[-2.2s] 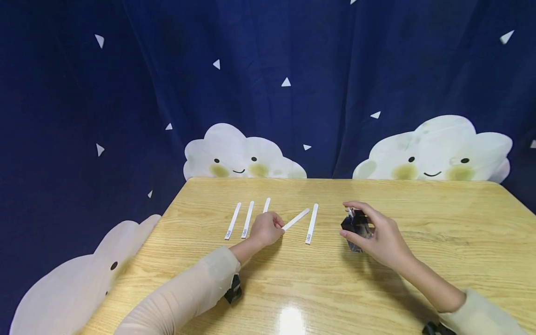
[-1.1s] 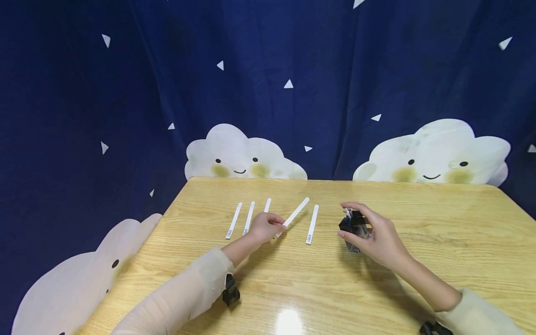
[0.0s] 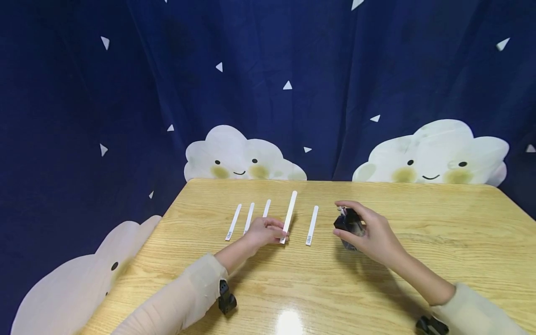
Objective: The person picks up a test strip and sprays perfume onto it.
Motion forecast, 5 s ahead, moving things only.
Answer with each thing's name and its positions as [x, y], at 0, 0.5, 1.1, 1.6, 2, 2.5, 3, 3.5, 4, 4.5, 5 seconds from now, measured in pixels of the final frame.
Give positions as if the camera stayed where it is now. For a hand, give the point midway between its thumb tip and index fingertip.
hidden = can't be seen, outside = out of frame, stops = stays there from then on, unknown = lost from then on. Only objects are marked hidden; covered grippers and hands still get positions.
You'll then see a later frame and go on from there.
white paper test strip: [289, 217] [295, 219] [302, 220] [303, 221] [299, 221] [294, 219] [289, 210] stops
dark glass perfume bottle: [349, 227] [345, 226] [343, 222] [344, 221] [344, 223] [349, 223] [353, 221] [358, 222] [356, 224] [364, 227] [373, 229]
left hand: [289, 231] [293, 234] [301, 235] [301, 236] [298, 235] [293, 231] [289, 221] [292, 220] [289, 219] [308, 228] [316, 239]
right hand: [338, 217] [333, 217] [332, 215] [332, 214] [333, 216] [338, 215] [341, 214] [347, 214] [345, 216] [353, 217] [362, 219]

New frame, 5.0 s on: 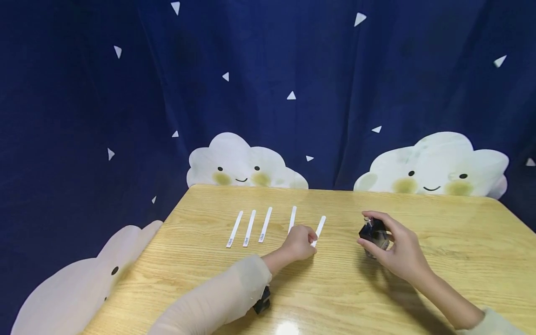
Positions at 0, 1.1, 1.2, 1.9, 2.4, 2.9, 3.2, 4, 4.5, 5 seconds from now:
white paper test strip: [318, 232] [333, 245] [334, 246] [334, 246] [335, 246] [312, 234] [306, 234] stops
dark glass perfume bottle: [374, 237] [382, 241] [382, 241] [382, 240] [384, 240] [380, 241] [373, 243] [356, 236] [345, 232] [346, 233]
left hand: [317, 247] [313, 248] [314, 248] [318, 249] [319, 249] [306, 245] stops
right hand: [364, 227] [371, 231] [371, 230] [370, 230] [372, 230] [368, 231] [362, 233] [344, 226] [334, 223] [335, 224]

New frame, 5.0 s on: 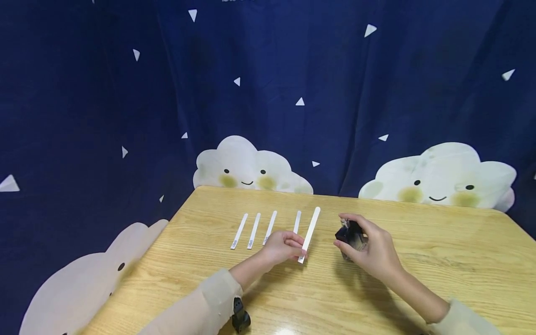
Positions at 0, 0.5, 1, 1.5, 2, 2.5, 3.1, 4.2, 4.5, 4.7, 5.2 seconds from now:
white paper test strip: [309, 234] [308, 234] [307, 233] [307, 231] [308, 226] [311, 224] [305, 221] [311, 228] stops
dark glass perfume bottle: [351, 238] [350, 243] [355, 241] [358, 237] [363, 238] [366, 240] [368, 239] [378, 248] stops
left hand: [308, 249] [308, 248] [306, 245] [307, 243] [309, 239] [311, 237] [308, 234] [311, 237] stops
right hand: [340, 229] [340, 235] [344, 232] [346, 230] [353, 229] [356, 230] [360, 230] [373, 237] [377, 240] [378, 241] [380, 245]

